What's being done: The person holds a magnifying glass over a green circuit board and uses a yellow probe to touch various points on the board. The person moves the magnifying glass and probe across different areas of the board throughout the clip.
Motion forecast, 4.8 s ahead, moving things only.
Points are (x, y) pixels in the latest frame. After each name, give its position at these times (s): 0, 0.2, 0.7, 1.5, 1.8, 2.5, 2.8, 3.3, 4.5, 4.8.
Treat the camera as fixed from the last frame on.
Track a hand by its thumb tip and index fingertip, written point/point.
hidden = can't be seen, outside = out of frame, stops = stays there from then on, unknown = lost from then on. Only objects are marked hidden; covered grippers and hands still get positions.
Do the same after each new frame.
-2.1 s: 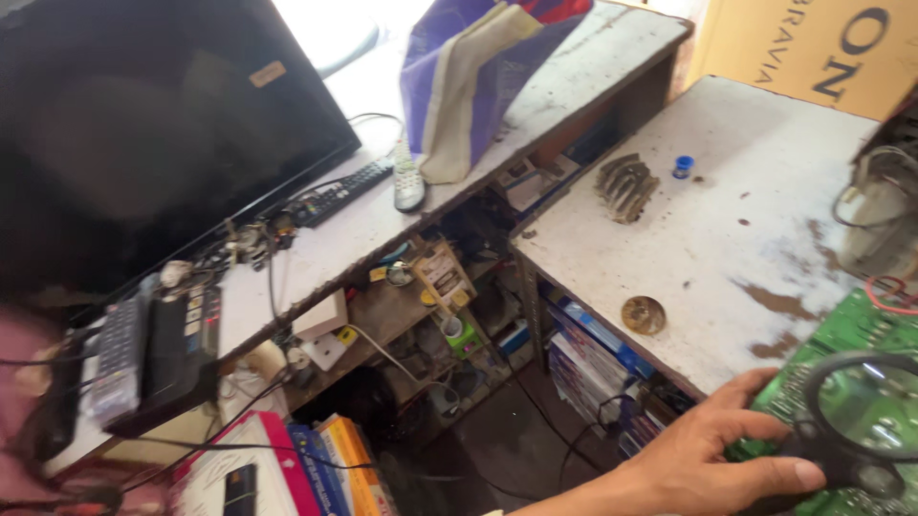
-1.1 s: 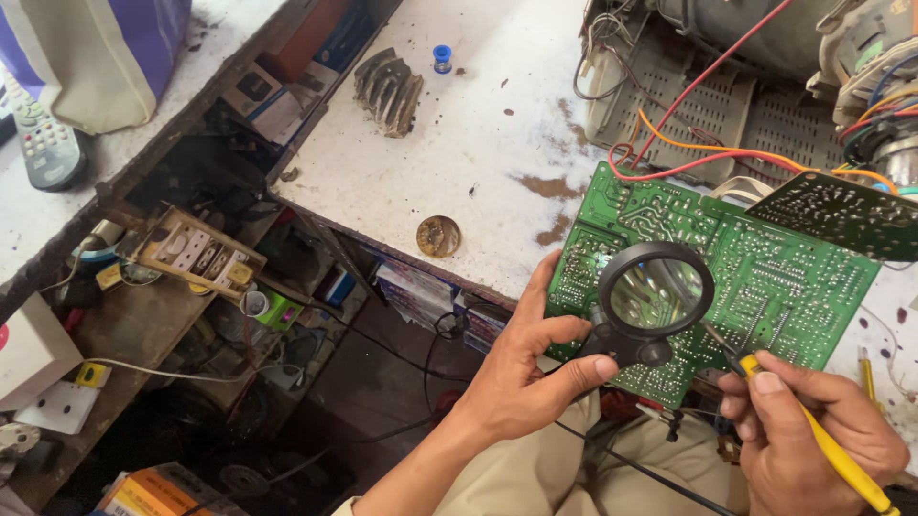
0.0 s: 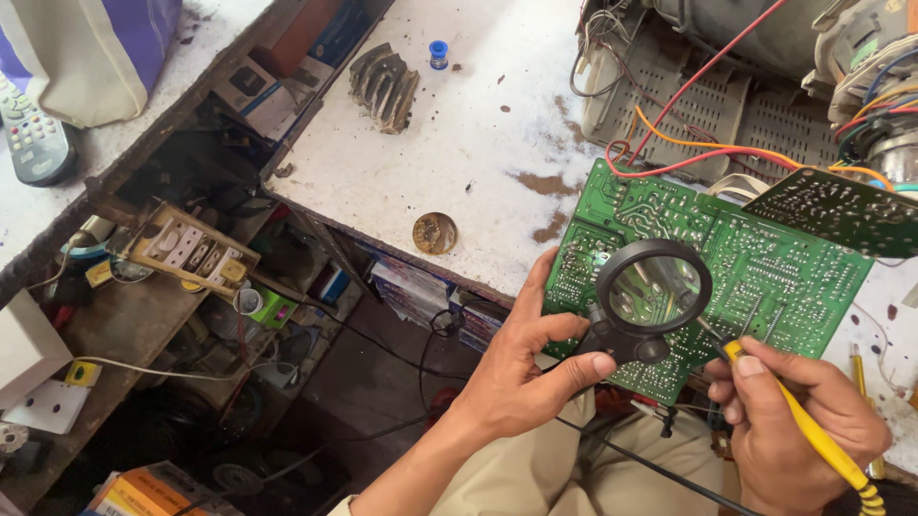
yellow soldering iron probe: (759, 373) (759, 372) (770, 377) (760, 375) (764, 367) (775, 377) (765, 370) (767, 369) (772, 363) (780, 369)
right hand: (751, 358)/(748, 354) (754, 361)/(751, 355) (769, 371)/(761, 368) (767, 361)/(757, 359) (779, 352)/(765, 352) (792, 363)/(772, 364) (776, 354)/(761, 357) (781, 351)/(765, 354) (785, 345)/(766, 347) (798, 357)/(782, 362)

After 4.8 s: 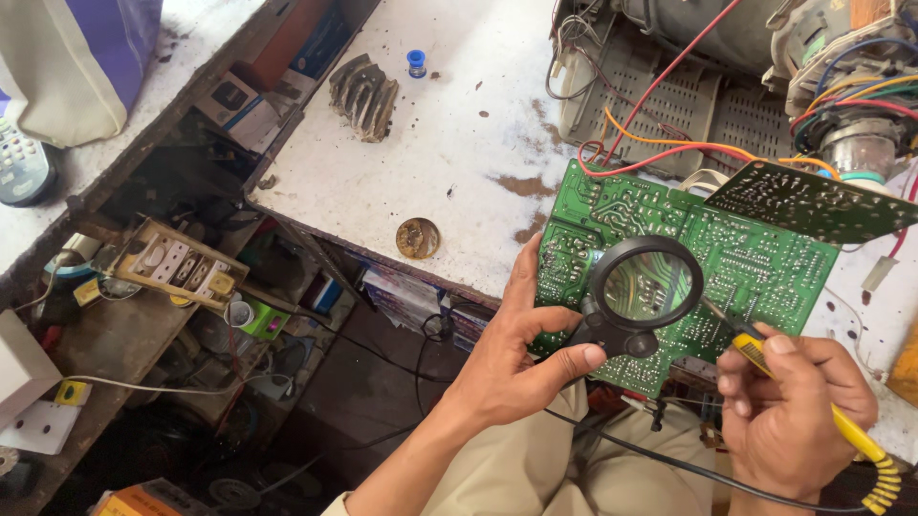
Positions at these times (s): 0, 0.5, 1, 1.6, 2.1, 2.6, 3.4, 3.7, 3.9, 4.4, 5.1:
black magnifying glass: (640, 298) (643, 306) (622, 312) (644, 327) (636, 331) (626, 334) (639, 342) stops
yellow soldering iron probe: (763, 358) (763, 398) (772, 426) (774, 422) (752, 420) (746, 423) (740, 425) (728, 414) (723, 407) (720, 405) (726, 410)
left hand: (598, 360)/(582, 338) (598, 365)/(585, 338) (591, 376)/(577, 353) (608, 387)/(604, 368) (600, 391)/(600, 371) (594, 397)/(591, 377) (604, 404)/(601, 381) stops
right hand: (780, 346)/(764, 351) (789, 396)/(778, 395) (804, 430)/(793, 421) (788, 426)/(786, 419) (757, 417)/(751, 414) (753, 423)/(750, 416) (747, 423)/(741, 417) (725, 407)/(725, 400) (716, 401)/(718, 392) (712, 400)/(714, 391) (726, 403)/(723, 399)

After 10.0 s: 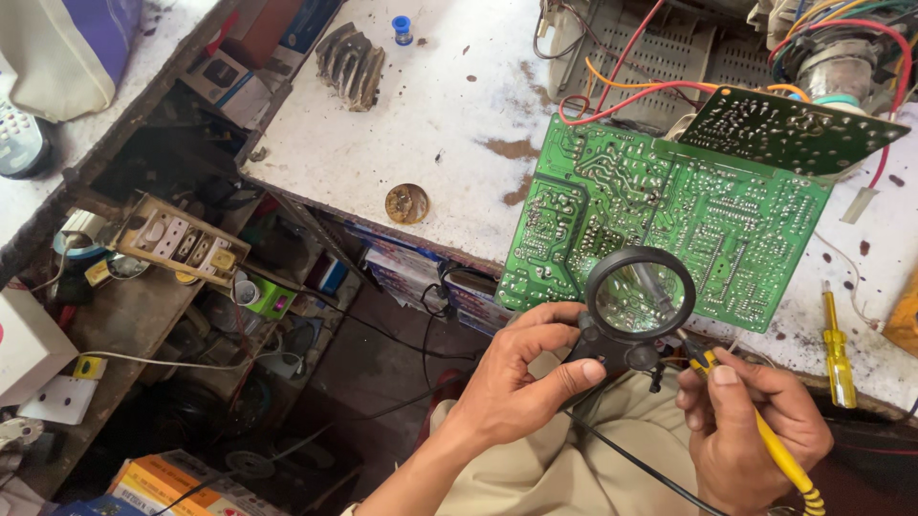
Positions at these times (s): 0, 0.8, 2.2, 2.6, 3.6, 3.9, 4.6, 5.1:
right hand: (723, 370)/(720, 366) (735, 375)/(729, 373) (734, 387)/(728, 387) (724, 383)/(719, 383) (713, 369)/(707, 369) (712, 370)/(706, 370) (724, 373)/(718, 373) (710, 366)/(704, 364)

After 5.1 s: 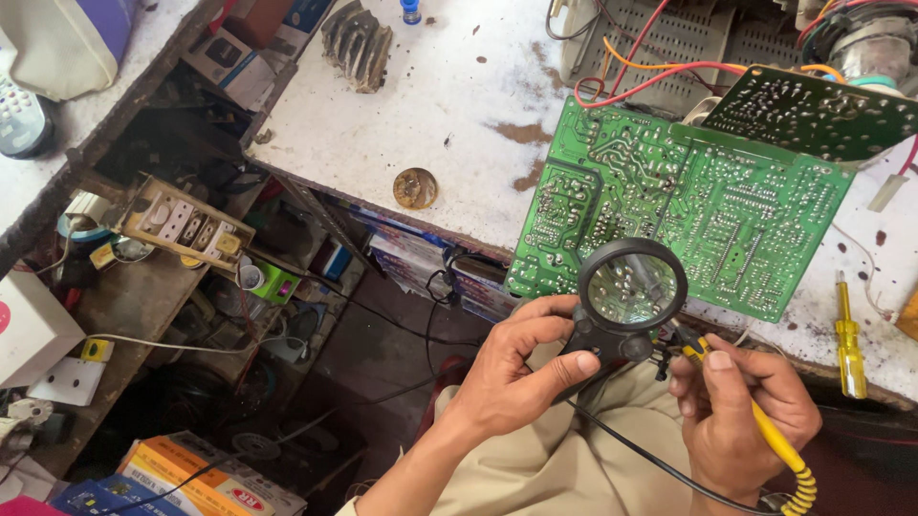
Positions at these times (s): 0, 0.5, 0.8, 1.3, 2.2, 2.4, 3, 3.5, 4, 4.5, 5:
black magnifying glass: (628, 302) (627, 302) (626, 302) (626, 302) (623, 300) (623, 299) (624, 298) (625, 296) (625, 296) (577, 300) (529, 332)
yellow soldering iron probe: (713, 363) (712, 361) (725, 369) (709, 359) (707, 359) (708, 359) (714, 364) (707, 351) (705, 350) (739, 364) (722, 378)
left hand: (591, 364)/(586, 340) (590, 364)/(588, 338) (591, 364)/(586, 340) (589, 362)/(586, 337) (587, 363)/(585, 338) (588, 362)/(583, 339) (588, 362)/(587, 336) (590, 358)/(589, 334) (589, 358)/(589, 334) (552, 354)/(561, 333) (517, 373)/(521, 367)
right hand: (717, 356)/(712, 354) (717, 357)/(711, 355) (744, 363)/(734, 367) (715, 353)/(708, 353) (716, 354)/(707, 352) (716, 354)/(709, 352) (726, 354)/(719, 354) (715, 344)/(708, 342) (714, 344)/(705, 342) (772, 371)/(754, 367) (752, 390)/(743, 377)

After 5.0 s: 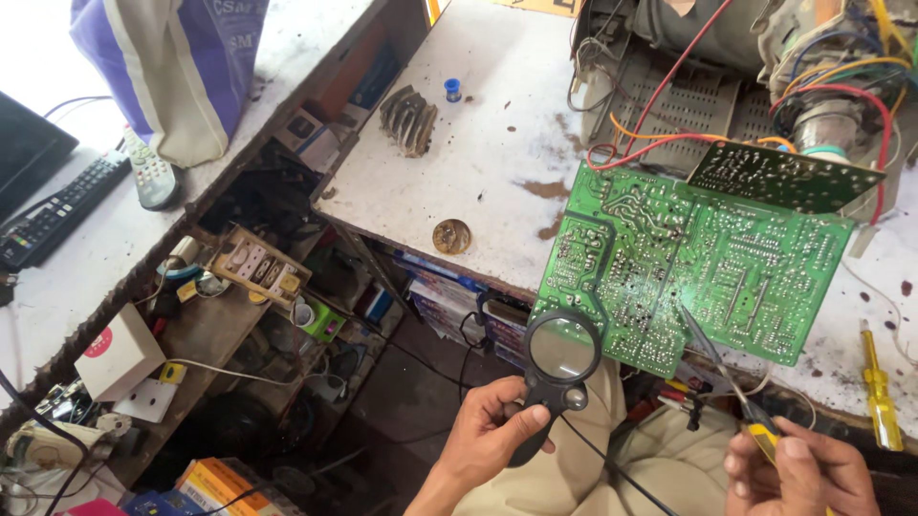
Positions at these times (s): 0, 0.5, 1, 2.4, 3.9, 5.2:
black magnifying glass: (556, 373) (550, 350) (573, 313) (683, 359) (695, 369) (694, 367)
yellow soldering iron probe: (763, 433) (796, 461) (829, 473) (845, 503) (777, 449) (777, 450)
left hand: (545, 412)/(549, 408) (544, 389)/(532, 398) (561, 368)/(555, 357) (654, 416)/(641, 398) (661, 426)/(655, 404) (660, 425)/(655, 405)
right hand: (796, 447)/(787, 433) (830, 472)/(822, 468) (830, 441)/(770, 461) outside/(865, 514) (779, 452)/(776, 442) (783, 454)/(781, 447)

